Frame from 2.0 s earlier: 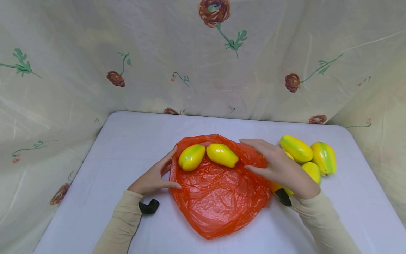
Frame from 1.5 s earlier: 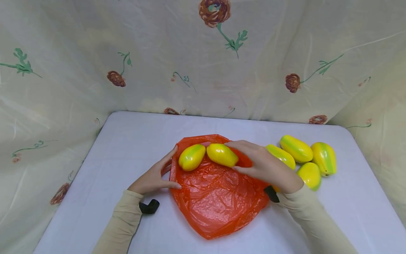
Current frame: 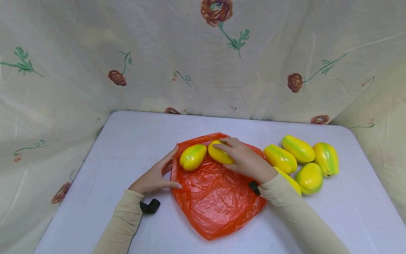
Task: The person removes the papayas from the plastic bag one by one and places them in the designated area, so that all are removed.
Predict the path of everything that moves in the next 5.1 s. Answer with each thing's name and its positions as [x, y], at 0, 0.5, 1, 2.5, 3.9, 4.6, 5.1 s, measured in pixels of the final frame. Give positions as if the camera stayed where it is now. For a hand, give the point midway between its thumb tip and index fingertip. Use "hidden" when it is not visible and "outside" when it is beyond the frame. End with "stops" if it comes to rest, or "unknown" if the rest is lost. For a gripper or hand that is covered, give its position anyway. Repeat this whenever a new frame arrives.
yellow-green papaya: [223, 154] [223, 154] [223, 155] [229, 157] [258, 160] [272, 164] [281, 166]
right hand: [222, 155] [220, 153] [221, 154] [228, 155] [258, 158] [271, 161] [281, 165]

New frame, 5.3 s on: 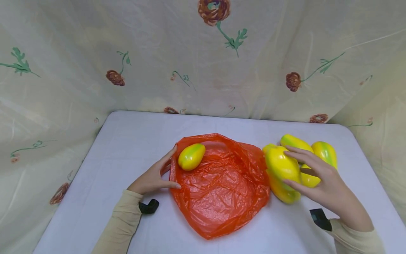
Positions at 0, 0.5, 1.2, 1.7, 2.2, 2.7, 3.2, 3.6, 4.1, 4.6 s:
yellow-green papaya: [283, 167] [291, 171] [303, 179] [311, 188] [316, 196] [318, 204] [320, 211] stops
right hand: [282, 165] [290, 169] [300, 174] [307, 183] [311, 189] [312, 197] [313, 202] stops

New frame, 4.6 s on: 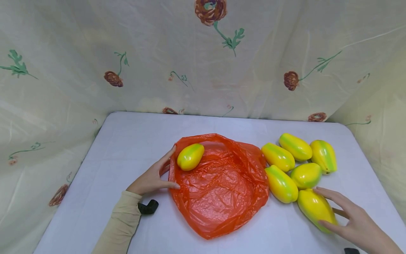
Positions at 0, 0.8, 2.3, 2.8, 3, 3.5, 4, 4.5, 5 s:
right hand: [311, 201] [311, 189] [263, 166] [246, 159] [241, 157] [222, 155] [210, 151] [202, 149] [197, 150]

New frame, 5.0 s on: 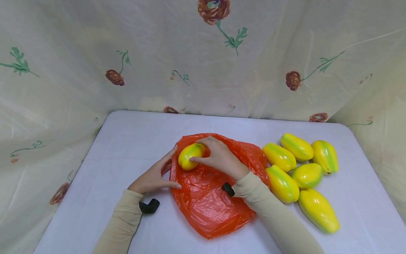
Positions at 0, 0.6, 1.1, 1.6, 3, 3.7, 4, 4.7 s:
yellow-green papaya: [191, 156] [190, 157] [190, 158] [192, 157] [208, 156] [218, 156] [224, 156] [235, 157]
right hand: [199, 150] [194, 152] [193, 153] [194, 153] [211, 153] [222, 153] [228, 153] [239, 153]

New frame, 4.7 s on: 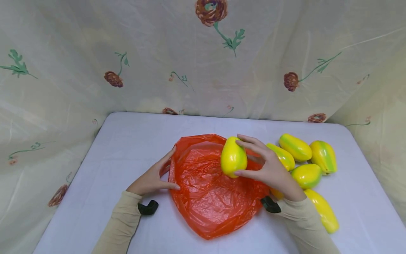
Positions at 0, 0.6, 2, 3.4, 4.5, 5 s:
yellow-green papaya: [233, 157] [240, 158] [255, 161] [285, 163] [307, 167] [321, 171]
right hand: [237, 154] [243, 155] [258, 158] [287, 160] [308, 163] [322, 166]

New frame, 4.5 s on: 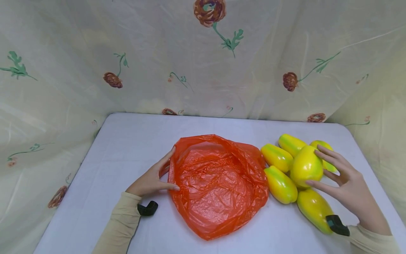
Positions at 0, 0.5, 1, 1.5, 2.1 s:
yellow-green papaya: [306, 167] [320, 171] [331, 178] [335, 185] [333, 190]
right hand: [307, 163] [322, 166] [333, 171] [335, 176] [330, 182]

